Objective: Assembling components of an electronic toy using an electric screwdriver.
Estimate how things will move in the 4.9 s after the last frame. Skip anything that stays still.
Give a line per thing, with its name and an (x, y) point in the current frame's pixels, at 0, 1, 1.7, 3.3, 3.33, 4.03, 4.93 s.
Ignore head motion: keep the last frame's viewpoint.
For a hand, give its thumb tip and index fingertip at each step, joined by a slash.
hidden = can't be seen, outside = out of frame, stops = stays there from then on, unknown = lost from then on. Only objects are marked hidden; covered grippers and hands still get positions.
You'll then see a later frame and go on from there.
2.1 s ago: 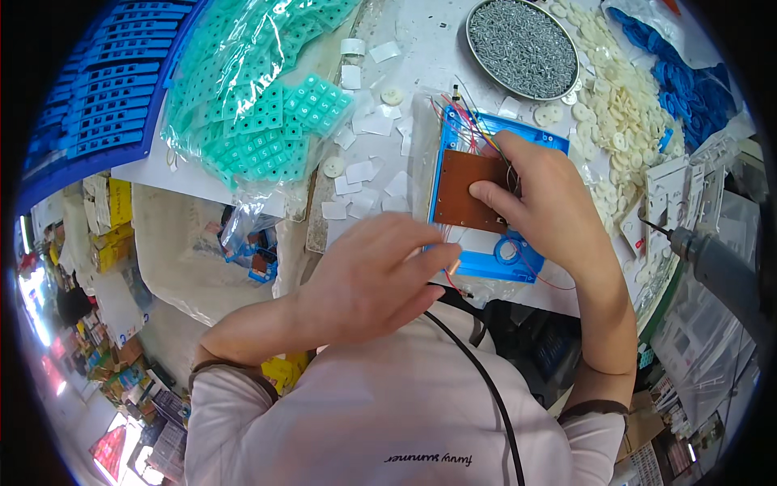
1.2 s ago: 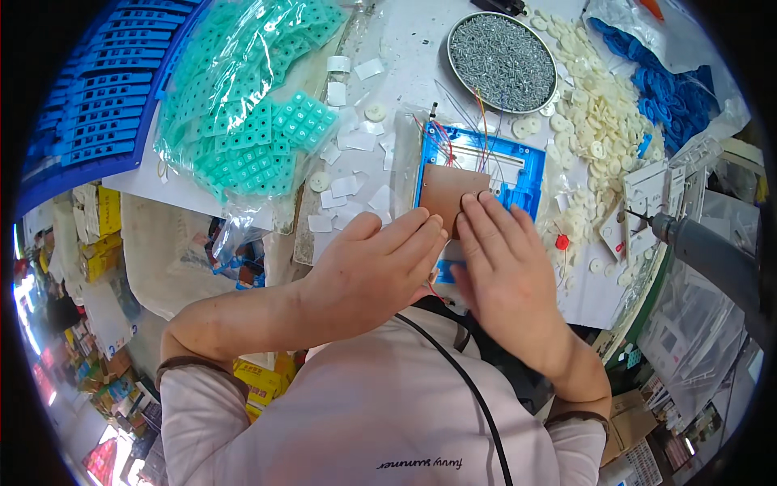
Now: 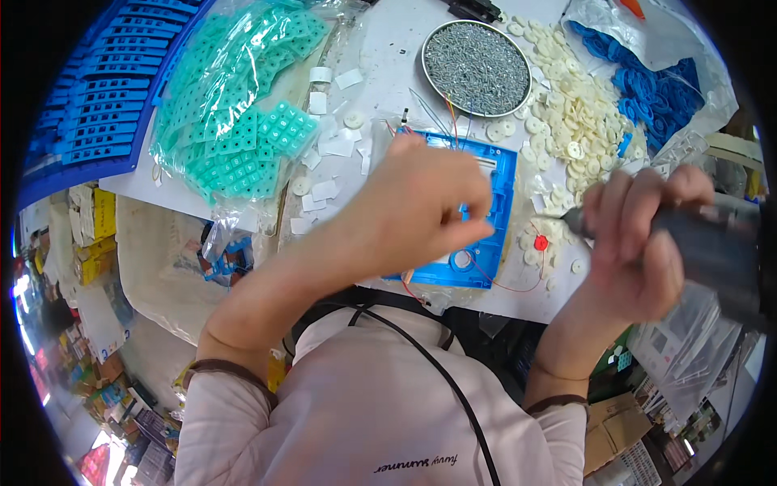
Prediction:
gray electric screwdriver: (680, 245) (659, 308) (613, 251) (589, 281) (584, 284) (520, 334) (518, 227)
left hand: (482, 230)/(473, 218) (473, 67)/(469, 59) (431, 216)/(430, 203) (474, 55)/(465, 58) (475, 57)/(468, 61) (415, 199)/(408, 181) (405, 255)/(408, 235)
right hand: (661, 281)/(679, 185) (629, 334)/(660, 253) (517, 235)/(553, 174) (501, 299)/(525, 229) (493, 303)/(515, 239) (415, 301)/(442, 276) (404, 231)/(438, 175)

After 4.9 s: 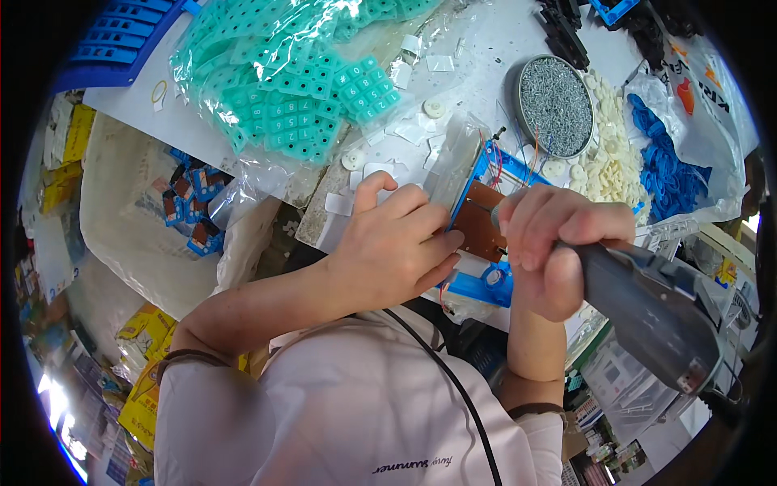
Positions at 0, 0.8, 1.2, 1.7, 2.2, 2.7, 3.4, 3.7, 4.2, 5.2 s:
gray electric screwdriver: (625, 298) (685, 354) stops
short orange and white wires: hidden hidden (477, 238) (465, 251) (464, 252) (470, 250) (471, 249) stops
left hand: (441, 260)/(454, 243) (436, 289)/(445, 275) (462, 239)/(462, 229) (454, 254)/(462, 244) (438, 260)/(453, 251) (444, 250)/(457, 247) (443, 252)/(454, 253) (444, 251)/(451, 252) (451, 257)/(456, 261) (451, 264)/(462, 265)
right hand: (544, 275)/(574, 231) (643, 363)/(706, 351) (492, 248)/(499, 230) (472, 253)/(479, 243) (476, 259)/(483, 254) (477, 257)/(484, 253) (477, 257)/(486, 252) (478, 256)/(486, 253) (473, 268)/(484, 257) (475, 270)/(483, 262)

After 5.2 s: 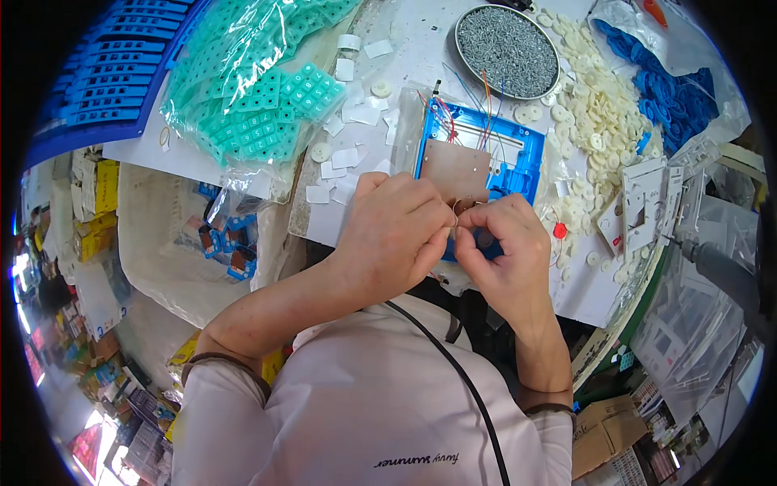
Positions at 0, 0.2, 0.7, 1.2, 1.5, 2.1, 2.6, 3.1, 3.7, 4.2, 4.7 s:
red wire with black-tipped LED: (429, 269) (429, 269) (429, 269) (429, 269) (429, 269) (429, 269) (429, 269) (429, 269) (429, 269) (413, 262) hidden
short orange and white wires: (458, 214) (457, 215) (456, 217) (458, 215) (455, 216) (445, 230) (445, 227) (444, 222) (437, 223) (425, 221) hidden
left hand: (435, 232)/(442, 230) (435, 232)/(442, 229) (435, 231)/(440, 223) (437, 227)/(439, 222) (439, 220)/(443, 212) (437, 221)/(439, 212) (432, 223)/(435, 220) (430, 220)/(433, 215) (364, 214)/(359, 205) (407, 267)/(400, 286) (468, 232)/(469, 235)
right hand: (463, 235)/(467, 223) (464, 236)/(468, 226) (460, 238)/(465, 228) (458, 230)/(466, 224) (459, 237)/(466, 227) (461, 247)/(459, 229) (460, 257)/(456, 235) (442, 261)/(448, 225) (437, 263)/(447, 223) (444, 268)/(435, 218) (456, 278)/(443, 236)

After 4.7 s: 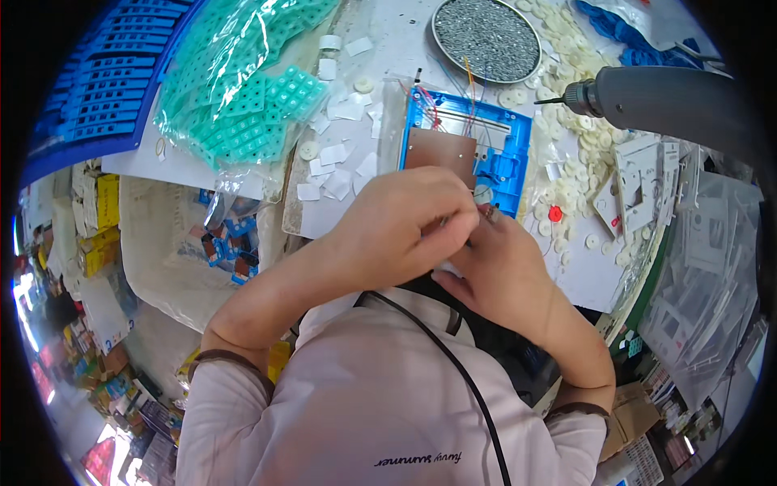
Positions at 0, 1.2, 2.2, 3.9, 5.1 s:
red wire with black-tipped LED: hidden (469, 233) (492, 251) (456, 234) (456, 234)
thin green wire: hidden hidden hidden (529, 328) (560, 260)
left hand: (458, 218)/(459, 221) (394, 255)/(423, 219) (445, 277)/(481, 259) (474, 122)/(461, 118) (438, 199)/(460, 181)
right hand: (452, 268)/(436, 225) (499, 260)/(499, 250) (490, 259)/(500, 251) (502, 267)/(489, 260) (461, 131)/(470, 128)

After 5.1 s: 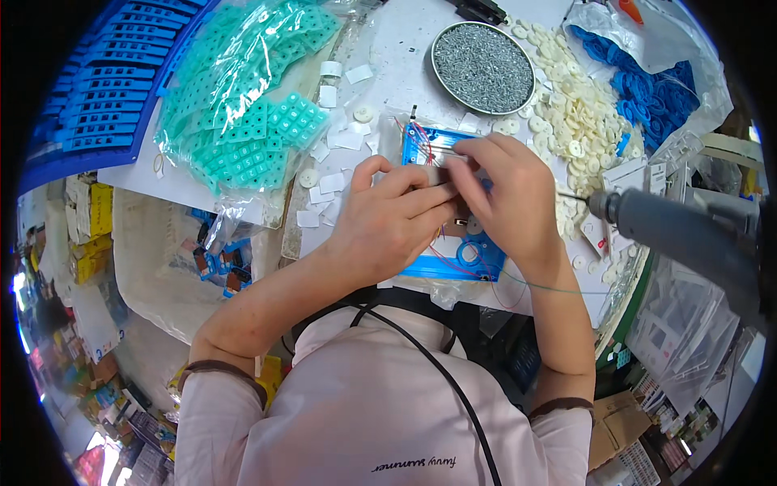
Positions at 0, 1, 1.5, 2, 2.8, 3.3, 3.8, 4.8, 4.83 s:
thin green wire: (546, 288) (546, 288) (546, 288) (546, 288) (546, 288) (545, 334) (535, 309) (561, 241) (562, 241)
left hand: (431, 227)/(453, 210) (426, 186)/(428, 176) (422, 190)/(417, 182) (460, 168)/(459, 161) (456, 159)/(462, 149) (462, 168)/(472, 162) (460, 166)/(466, 165) stops
right hand: (455, 163)/(463, 160) (440, 117)/(437, 111) (464, 140)/(480, 140) (482, 154)/(490, 164) (496, 183)/(497, 178) (485, 234)/(487, 225) (482, 219)/(485, 211) (500, 187)/(497, 180) (501, 187)/(499, 180)

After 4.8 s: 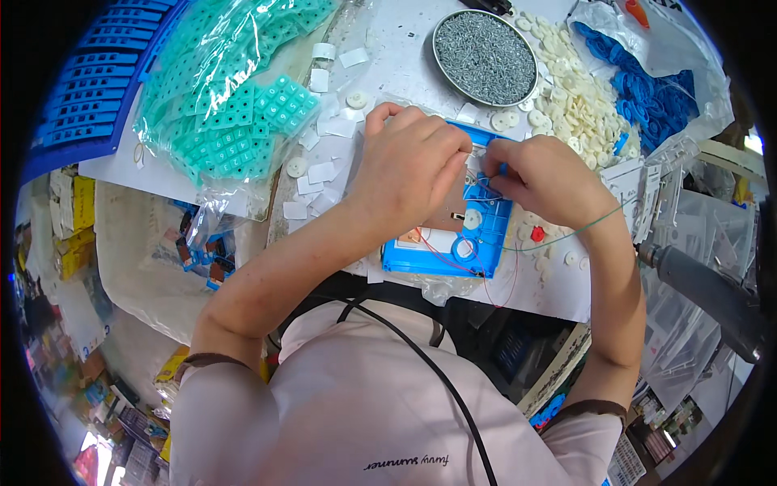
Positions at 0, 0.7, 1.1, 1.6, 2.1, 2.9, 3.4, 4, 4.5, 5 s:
thin green wire: (559, 238) (509, 238) (510, 281) (516, 273) (516, 273) hidden hidden hidden hidden hidden
left hand: (457, 156)/(460, 152) (459, 162)/(460, 158) (457, 171)/(462, 166) (460, 176)/(467, 168) (450, 170)/(448, 161) (464, 166)/(461, 155) (459, 177)/(462, 164) (447, 172)/(456, 164) (444, 169)/(460, 162) (429, 181)/(459, 170)
right hand: (498, 180)/(496, 172) (506, 209)/(510, 200) (504, 191)/(508, 188) (503, 168)/(504, 164) (495, 178)/(495, 173) (480, 184)/(484, 177) (484, 215)/(481, 206) (479, 216)/(474, 183) (475, 224)/(471, 179) (494, 249)/(496, 225)

